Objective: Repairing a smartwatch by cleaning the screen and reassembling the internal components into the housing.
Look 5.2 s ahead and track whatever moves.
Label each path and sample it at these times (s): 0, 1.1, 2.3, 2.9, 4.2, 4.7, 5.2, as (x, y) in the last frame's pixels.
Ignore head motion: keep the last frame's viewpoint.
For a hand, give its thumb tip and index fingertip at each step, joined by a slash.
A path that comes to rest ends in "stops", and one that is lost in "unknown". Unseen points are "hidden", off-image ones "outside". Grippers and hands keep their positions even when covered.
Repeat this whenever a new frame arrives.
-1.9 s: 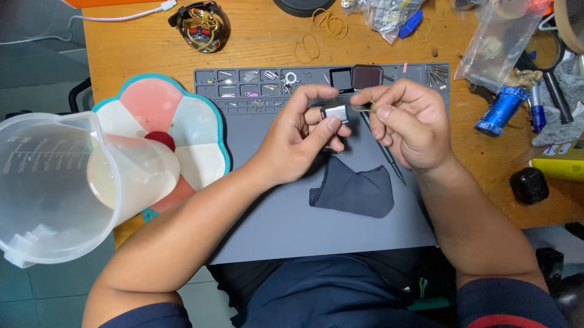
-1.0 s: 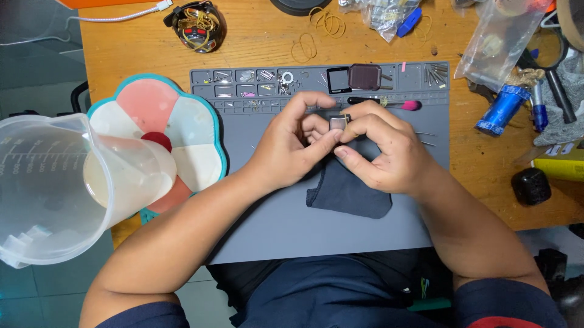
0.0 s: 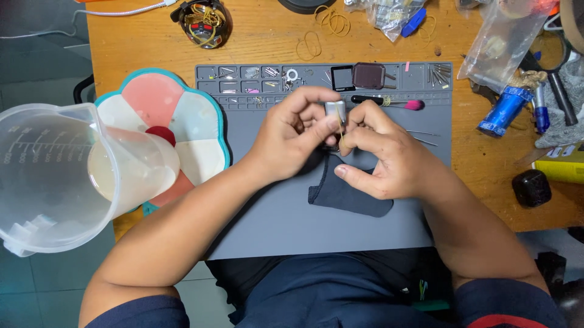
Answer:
small silver watch module: (336, 111) (333, 104) (340, 119) (325, 96) (345, 130) (355, 136) (334, 111)
left hand: (333, 121)/(338, 95) (332, 115)/(331, 89) (335, 119)/(342, 101) (319, 96)/(320, 83) (338, 127)/(343, 113) (344, 136)/(352, 128) (325, 107)/(330, 98)
right hand: (339, 166)/(345, 156) (354, 131)/(342, 137) (359, 124)/(359, 144) (343, 154)/(337, 163) (379, 113)/(375, 125) (373, 116)/(361, 125) (341, 143)/(331, 147)

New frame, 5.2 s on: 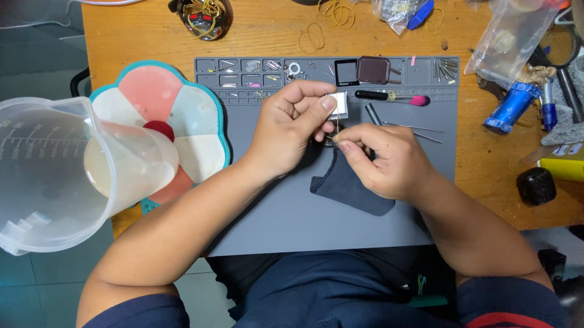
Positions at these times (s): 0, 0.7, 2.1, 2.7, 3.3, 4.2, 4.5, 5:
small silver watch module: (338, 105) (359, 142) (323, 89) (362, 146) (342, 112) (336, 110) (334, 116) (358, 139)
yellow rubber band: (338, 128) (369, 125) (331, 108) (362, 141) (342, 117) (335, 125) (333, 118) (354, 138)
left hand: (329, 101)/(334, 91) (352, 137)/(360, 129) (315, 89)/(318, 77) (355, 141)/(364, 133) (329, 111)/(334, 99) (327, 102)/(336, 94) (327, 104)/(338, 94) (352, 133)/(365, 127)
right hand: (346, 139)/(335, 143) (394, 105)/(390, 83) (346, 138)/(345, 116) (392, 122)/(389, 92) (341, 156)/(338, 149) (338, 199)/(324, 179) (360, 142)/(358, 122) (399, 136)/(399, 105)

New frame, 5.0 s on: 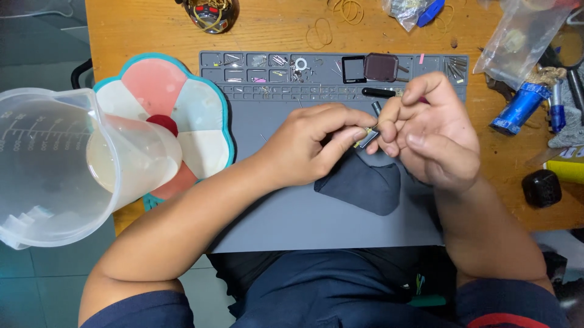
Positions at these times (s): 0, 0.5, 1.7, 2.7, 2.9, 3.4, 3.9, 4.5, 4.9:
small silver watch module: (367, 138) hidden (333, 94) (342, 125) (343, 122) (352, 106) hidden hidden hidden
yellow rubber band: (362, 138) hidden (336, 106) (341, 133) (344, 125) (361, 110) hidden hidden hidden
left hand: (361, 132)/(374, 127) (349, 122)/(359, 116) (324, 90)/(328, 79) (338, 116)/(350, 110) (337, 109)/(349, 103) (342, 104)/(353, 94) (342, 124)/(350, 108) (348, 121)/(361, 107) (356, 137)/(365, 132)
right hand: (409, 136)/(410, 104) (358, 159)/(361, 153) (344, 155)/(350, 140) (349, 191)/(351, 170) (400, 130)/(401, 103) (434, 133)/(417, 46) (393, 161)/(390, 134) (393, 150)/(400, 140) (365, 128)/(383, 126)

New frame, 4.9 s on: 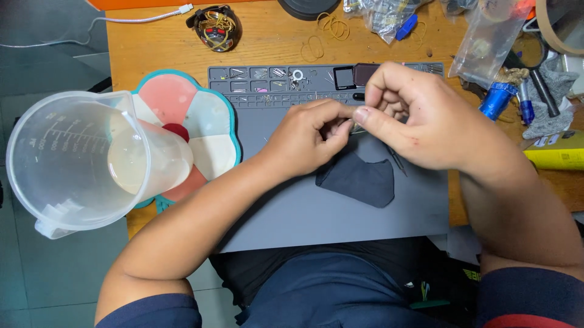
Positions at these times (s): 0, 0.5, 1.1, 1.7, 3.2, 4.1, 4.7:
small silver watch module: hidden (351, 150) (350, 128) (345, 111) (357, 110) (345, 120) (350, 119)
yellow rubber band: hidden (347, 152) (347, 127) (345, 111) (357, 110) (348, 121) (347, 119)
left hand: (350, 126)/(358, 121) (348, 145)/(355, 139) (346, 125)/(357, 119) (337, 110)/(345, 102) (349, 114)/(352, 100) (320, 115)/(329, 95) (323, 141)/(320, 120)
right hand: (357, 114)/(373, 111) (357, 137)/(355, 121) (406, 149)/(386, 78) (354, 151)/(359, 110) (385, 122)/(395, 80) (354, 121)/(350, 111) (353, 125)/(351, 113)

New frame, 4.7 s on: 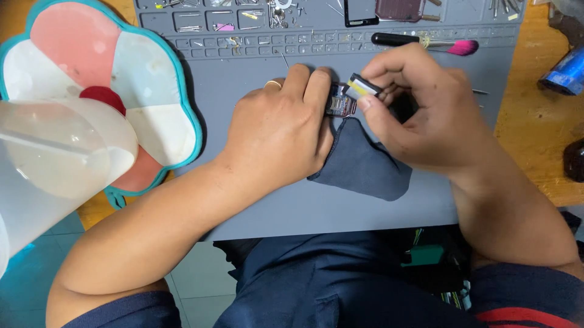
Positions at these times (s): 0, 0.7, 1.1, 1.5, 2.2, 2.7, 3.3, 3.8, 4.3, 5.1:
small silver watch module: (364, 87) (343, 100) (343, 102) (344, 101) (342, 100) (342, 101) (338, 103) (343, 103) stops
yellow rubber band: (359, 88) (343, 100) (341, 102) (341, 100) (339, 100) (339, 101) (336, 105) (340, 104) stops
maroon square watch screen cover: (399, 9) (399, 9) (399, 9) (399, 9) (399, 9) (399, 9) (399, 9) (399, 9) (399, 9) (353, 110)
open smartwatch housing: (340, 103) (339, 107) (339, 108) (339, 108) (337, 109) (336, 109) (331, 107) (338, 106) (347, 109) (351, 114)
left hand: (320, 117)/(318, 85) (324, 115)/(321, 92) (324, 114)/(320, 93) (322, 114)/(317, 93) (323, 113)/(314, 98) (323, 111)/(315, 98) (323, 114)/(311, 99) (336, 119)/(324, 83) (342, 113)/(323, 98) (335, 79)/(368, 54)
right hand: (367, 99)/(366, 78) (354, 96)/(344, 87) (352, 98)/(344, 91) (352, 98)/(342, 84) (351, 100)/(339, 82) (345, 102)/(339, 83) (346, 103)/(338, 85) (343, 110)/(339, 88) (407, 18)/outside (363, 94)/(372, 86)

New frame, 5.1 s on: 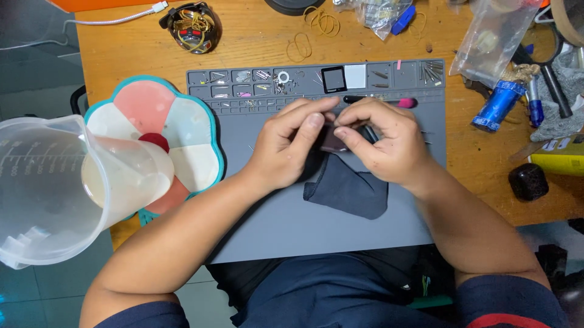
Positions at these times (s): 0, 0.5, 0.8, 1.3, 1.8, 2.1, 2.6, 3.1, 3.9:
dark gray cleaning cloth: (348, 190) (348, 190) (339, 198) (377, 174) (344, 156) (347, 155) (360, 154) (361, 131) (343, 141)
maroon square watch screen cover: (333, 138) (318, 148) (324, 149) hidden hidden hidden hidden hidden hidden
left hand: (317, 116)/(336, 102) (331, 148)/(334, 118) (330, 154)/(332, 127) (324, 160)/(326, 141) (340, 143)/(330, 139) (340, 143)/(336, 138) (334, 150)/(353, 137) (363, 217)/(366, 213) (337, 146)/(338, 137)
right hand: (338, 127)/(342, 121) (350, 179)/(351, 164) (343, 185)/(351, 187) (383, 137)/(371, 158) (364, 131)/(342, 128) (353, 139)/(342, 141) (354, 129)/(348, 128) (380, 114)/(376, 107) (355, 141)/(347, 121)

